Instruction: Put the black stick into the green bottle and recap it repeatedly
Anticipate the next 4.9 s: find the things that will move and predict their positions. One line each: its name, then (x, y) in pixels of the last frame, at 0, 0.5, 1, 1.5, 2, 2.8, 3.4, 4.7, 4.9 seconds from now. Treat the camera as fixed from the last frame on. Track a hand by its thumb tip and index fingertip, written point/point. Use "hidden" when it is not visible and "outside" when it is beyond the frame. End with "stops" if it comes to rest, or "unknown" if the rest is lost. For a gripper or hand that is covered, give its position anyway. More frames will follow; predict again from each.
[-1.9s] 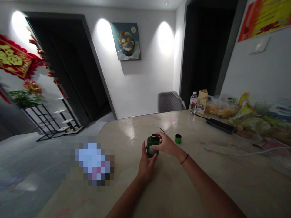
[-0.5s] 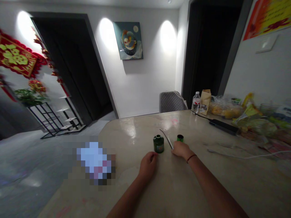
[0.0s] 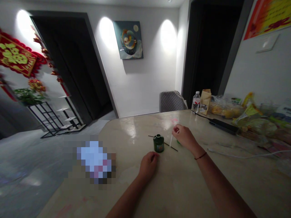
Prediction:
thin black stick: (165, 143) (165, 143) (165, 143) (165, 143) (165, 139) (167, 125) (173, 121) (160, 121) (160, 121)
short white stick: (172, 139) (162, 131) hidden hidden hidden hidden hidden hidden hidden
left hand: (155, 157)/(158, 157) (156, 157)/(159, 157) (156, 157)/(159, 157) (156, 157)/(159, 157) (156, 157)/(159, 157) (156, 156)/(158, 157) (156, 157)/(159, 157) (154, 156)/(157, 155) (150, 155)/(153, 151)
right hand: (174, 131)/(173, 132) (167, 127)/(165, 126) (161, 137)/(157, 136) (168, 142)/(166, 139) (170, 143)/(171, 143) (175, 121)/(174, 122) (185, 114)/(184, 115) (165, 142)/(165, 134) (160, 152)/(160, 138)

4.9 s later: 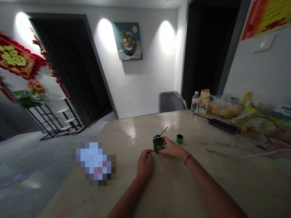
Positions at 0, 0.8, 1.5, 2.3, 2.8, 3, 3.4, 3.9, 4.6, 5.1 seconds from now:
dark green glass bottle: (158, 144) (157, 138) (157, 134) stops
thin black stick: (163, 132) (163, 132) (163, 132) (163, 132) (163, 132) (163, 132) (163, 132) (163, 132) (155, 119) (153, 119)
left hand: (150, 155)/(153, 152) (149, 156)/(153, 153) (150, 157)/(154, 155) (152, 157)/(155, 159) (145, 153)/(142, 140) (147, 158)/(152, 143) (153, 154)/(153, 155) (152, 154)/(150, 162) stops

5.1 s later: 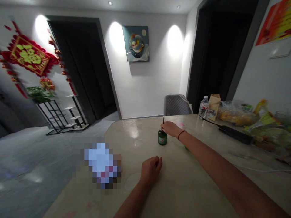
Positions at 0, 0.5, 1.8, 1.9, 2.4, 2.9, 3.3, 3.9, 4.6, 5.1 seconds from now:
dark green glass bottle: (162, 138) (162, 138) (162, 138) (162, 138) (162, 138) (162, 138) (162, 138) (162, 138) (162, 139) (165, 152)
shiny green bottle cap: (186, 148) (186, 148) (186, 148) (186, 148) (186, 148) (185, 143) (185, 139) (167, 125) (163, 130) (166, 141)
thin black stick: (163, 121) (179, 117) (172, 149) (173, 150) (175, 149) (179, 152) stops
short white stick: hidden (171, 123) hidden hidden hidden (178, 149) stops
left hand: (161, 159)/(159, 168) (161, 158)/(158, 168) (163, 161)/(160, 170) (163, 161)/(160, 170) (163, 161)/(161, 169) (163, 161)/(160, 169) (163, 161)/(160, 169) (163, 160)/(160, 169) (162, 159)/(159, 168) (164, 162)/(158, 151)
right hand: (163, 128)/(163, 130) (176, 119)/(175, 120) (176, 151)/(169, 147) (174, 149)/(168, 147) (175, 150)/(174, 152) (184, 146)/(182, 143) (186, 142)/(186, 139) (164, 129)/(166, 125) (161, 135)/(162, 131) (165, 149)/(164, 142)

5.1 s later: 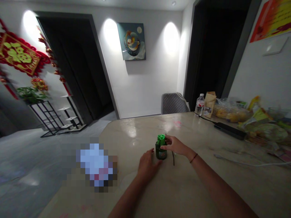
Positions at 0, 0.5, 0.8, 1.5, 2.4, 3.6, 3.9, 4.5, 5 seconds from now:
dark green glass bottle: (161, 151) (157, 153) (156, 152) (156, 152) (156, 152) (161, 141) stops
shiny green bottle cap: (161, 140) (158, 141) (156, 142) (156, 142) (156, 142) (160, 131) stops
left hand: (160, 161)/(154, 150) (160, 161)/(157, 151) (159, 160)/(155, 151) (159, 160)/(154, 150) (159, 160)/(155, 151) (152, 153)/(150, 160) (152, 149)/(150, 162) (139, 145)/(146, 162) (151, 148)/(152, 155)
right hand: (161, 148)/(159, 141) (160, 149)/(159, 133) (166, 138)/(162, 133) (164, 137)/(161, 134) (158, 147)/(158, 136) (166, 136)/(168, 137) (165, 148)/(175, 154) (183, 136)/(187, 154) (167, 138)/(170, 140)

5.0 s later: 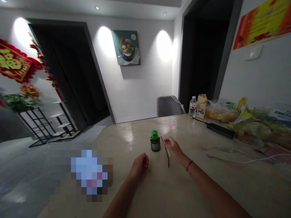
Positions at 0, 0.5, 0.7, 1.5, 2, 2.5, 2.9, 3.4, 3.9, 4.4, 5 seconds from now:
dark green glass bottle: (156, 144) (155, 145) (155, 146) (150, 158) (152, 161) stops
shiny green bottle cap: (155, 134) (154, 134) (155, 136) (150, 145) (155, 148) (157, 148) (157, 149) (156, 150) (157, 150) (157, 150) (158, 147)
left hand: (146, 152)/(147, 159) (148, 155)/(149, 162) (148, 155)/(149, 161) (156, 161)/(147, 150) (157, 163)/(149, 151) stops
right hand: (161, 141)/(164, 142) (150, 138)/(153, 133) (151, 140)/(153, 138) (144, 152)/(150, 149) (150, 148)/(156, 147) (157, 151)/(153, 145) (156, 151)/(156, 144) (154, 155)/(154, 139) (155, 153)/(154, 138) (154, 155)/(153, 142) (154, 153)/(153, 142)

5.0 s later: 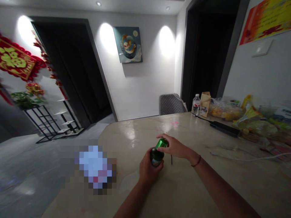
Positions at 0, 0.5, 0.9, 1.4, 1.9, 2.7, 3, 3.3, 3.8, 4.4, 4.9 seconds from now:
dark green glass bottle: (156, 157) (157, 156) (158, 156) (156, 155) (156, 154) (160, 150) (160, 149) (158, 145) (156, 144) stops
shiny green bottle cap: (162, 144) (179, 137) (182, 143) stops
short white stick: hidden (171, 147) (171, 147) (171, 147) (171, 147) (171, 147) (171, 147) (171, 147) (171, 147) (167, 145) (162, 130)
left hand: (161, 161)/(154, 149) (161, 161)/(154, 149) (162, 162)/(155, 149) (161, 160)/(152, 148) (159, 158)/(151, 147) (149, 154)/(147, 146) (152, 156)/(153, 147) (152, 155)/(153, 146) (152, 156)/(153, 149) (153, 155)/(154, 151) (153, 156)/(154, 151)
right hand: (158, 150)/(157, 139) (176, 140)/(175, 134) (181, 143)/(180, 138) (170, 146)/(167, 141) (158, 163)/(155, 147) (159, 155)/(160, 141) (160, 158)/(159, 145) (158, 153)/(157, 142) (169, 140)/(167, 137) (172, 149)/(171, 148) (164, 128)/(163, 128)

